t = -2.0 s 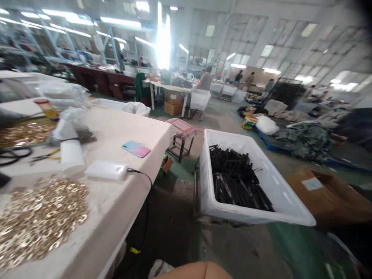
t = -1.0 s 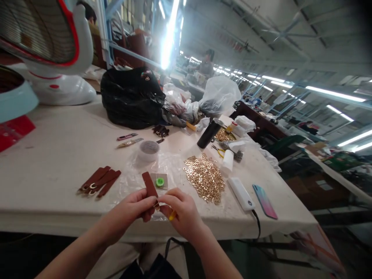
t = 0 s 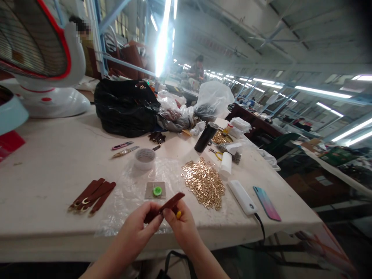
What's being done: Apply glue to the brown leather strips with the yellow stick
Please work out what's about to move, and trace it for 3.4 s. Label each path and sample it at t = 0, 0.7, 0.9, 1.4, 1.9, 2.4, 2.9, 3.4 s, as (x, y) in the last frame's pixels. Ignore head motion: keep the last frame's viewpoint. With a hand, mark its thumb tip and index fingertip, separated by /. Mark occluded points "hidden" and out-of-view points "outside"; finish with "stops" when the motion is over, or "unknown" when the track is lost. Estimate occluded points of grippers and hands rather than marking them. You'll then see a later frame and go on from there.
brown leather strip: (166, 206) (170, 199) (160, 192) (152, 185) (159, 183) (159, 184) (163, 187) (167, 196)
yellow stick with metal tip: (178, 215) (179, 209) (192, 196) (176, 186) (177, 185) (178, 186) (189, 195) (199, 208)
left hand: (163, 215)/(165, 216) (165, 211)/(163, 216) (154, 204)/(151, 208) (149, 194)/(148, 197) (159, 190)/(157, 192) (158, 190)/(156, 193) (159, 200)/(157, 205) (158, 209)/(155, 216)
right hand: (164, 211)/(164, 210) (170, 202)/(167, 208) (191, 184)/(183, 194) (174, 176)/(170, 187) (177, 176)/(170, 187) (178, 176)/(171, 186) (196, 180)/(186, 193) (197, 193)/(188, 198)

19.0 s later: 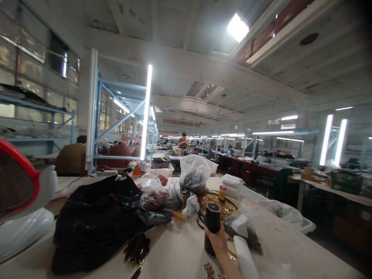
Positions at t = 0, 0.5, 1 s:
black tumbler: (212, 229) (229, 244) hidden
right hand: (208, 226)/(215, 225) (221, 246)/(230, 239) unknown

